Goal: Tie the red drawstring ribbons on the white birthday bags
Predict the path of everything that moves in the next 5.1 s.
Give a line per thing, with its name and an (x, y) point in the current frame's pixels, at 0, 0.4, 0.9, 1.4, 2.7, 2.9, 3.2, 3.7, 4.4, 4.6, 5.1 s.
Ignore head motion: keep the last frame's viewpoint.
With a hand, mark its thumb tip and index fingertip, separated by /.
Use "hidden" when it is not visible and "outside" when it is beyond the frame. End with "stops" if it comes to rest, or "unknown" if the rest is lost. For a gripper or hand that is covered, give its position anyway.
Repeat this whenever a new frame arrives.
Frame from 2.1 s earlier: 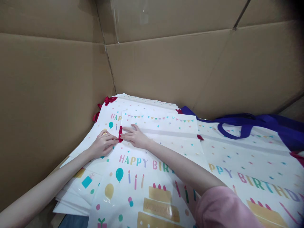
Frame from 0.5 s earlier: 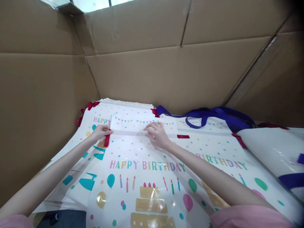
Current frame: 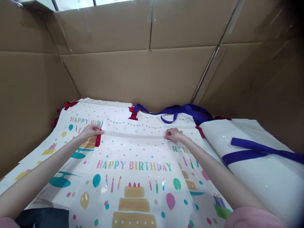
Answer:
white birthday bag with red drawstrings: (134, 178) (148, 180) (153, 186) (152, 188) (149, 188) (147, 189) stops
left hand: (105, 132)/(101, 130) (114, 130)/(113, 131) (121, 132)/(119, 133) (122, 135)/(120, 137) (118, 134)/(115, 135) (117, 134)/(113, 135) stops
right hand: (166, 136)/(167, 137) (179, 139)/(180, 138) (124, 127)/(121, 126) (123, 128)/(124, 128) (163, 130)/(162, 131) (180, 144)/(179, 142) (184, 149)/(184, 146) (186, 149)/(187, 146) (182, 142)/(187, 144) (181, 140)/(184, 144) (185, 148)/(184, 144)

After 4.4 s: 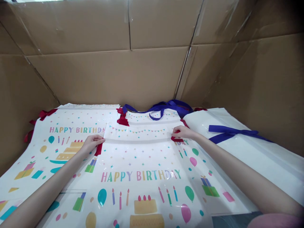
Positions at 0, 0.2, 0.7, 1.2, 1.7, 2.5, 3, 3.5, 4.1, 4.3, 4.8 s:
left hand: (106, 140)/(103, 141) (106, 140)/(103, 141) (105, 140)/(103, 141) (107, 137)/(105, 140) (106, 137)/(104, 140) (102, 146)/(101, 142) stops
right hand: (171, 136)/(175, 137) (170, 134)/(173, 138) (174, 141)/(173, 138) (170, 140)/(173, 136) (171, 141)/(173, 137) (170, 141)/(172, 137) (176, 138)/(174, 134) (112, 150)/(108, 139) unknown

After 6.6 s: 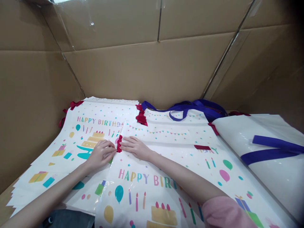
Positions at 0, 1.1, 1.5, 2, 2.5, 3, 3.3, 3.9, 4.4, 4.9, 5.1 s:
left hand: (115, 151)/(118, 153) (115, 156)/(121, 156) (120, 144)/(125, 136) (120, 145)/(124, 142) (120, 144)/(124, 138) (121, 139)/(122, 142) (121, 138)/(123, 140) (123, 145)/(129, 135) stops
right hand: (129, 150)/(120, 149) (127, 154)/(121, 153) (128, 152)/(121, 153) (127, 152)/(121, 153) (127, 153)/(121, 154) (128, 152)/(121, 153) (128, 152)/(121, 153) (131, 154)/(124, 155) (200, 147)/(201, 146) (209, 149)/(208, 147) (211, 149)/(210, 147)

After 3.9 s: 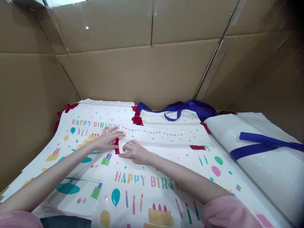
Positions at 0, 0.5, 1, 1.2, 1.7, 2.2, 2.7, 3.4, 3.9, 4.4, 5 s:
right hand: (127, 155)/(120, 156) (194, 145)/(194, 144) (201, 147)/(201, 145) (203, 147)/(202, 145) (202, 146)/(203, 143) (202, 147)/(204, 144) (201, 146)/(205, 144) (202, 147)/(205, 144) (201, 145)/(203, 143) (173, 157)/(170, 143) (173, 157)/(170, 143)

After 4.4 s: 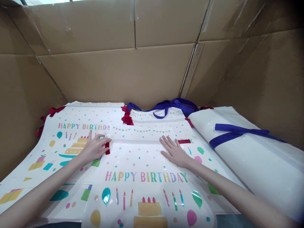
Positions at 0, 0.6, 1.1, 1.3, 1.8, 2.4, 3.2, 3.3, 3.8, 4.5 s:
white birthday bag with red drawstrings: (148, 191) (148, 190) (147, 191) (147, 192) (147, 195) (164, 173) (164, 153) (163, 152) (164, 149) (166, 147)
left hand: (109, 147)/(111, 142) (109, 151)/(112, 139) (112, 146)/(116, 138) (118, 131)/(119, 126) (116, 126)/(115, 127) (127, 119)/(129, 118) (135, 113)/(138, 112) (135, 112)/(137, 112) (136, 118)/(139, 116) (94, 153)/(99, 144)
right hand: (162, 151)/(159, 139) (162, 152)/(159, 139) (168, 143)/(168, 133) (162, 132)/(161, 127) (159, 131)/(161, 129) (172, 117)/(171, 117) (170, 110)/(168, 110) (170, 108)/(168, 109) (165, 124)/(164, 120) (160, 145)/(158, 135)

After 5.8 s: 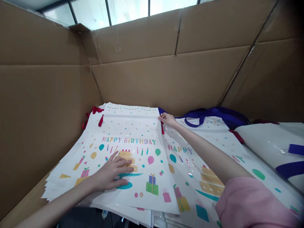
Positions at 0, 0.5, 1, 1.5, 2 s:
white birthday bag with red drawstrings: (127, 148) (131, 150) (133, 151) stops
left hand: (126, 183)/(134, 171) (102, 118)/(102, 118) (109, 117)/(105, 118) stops

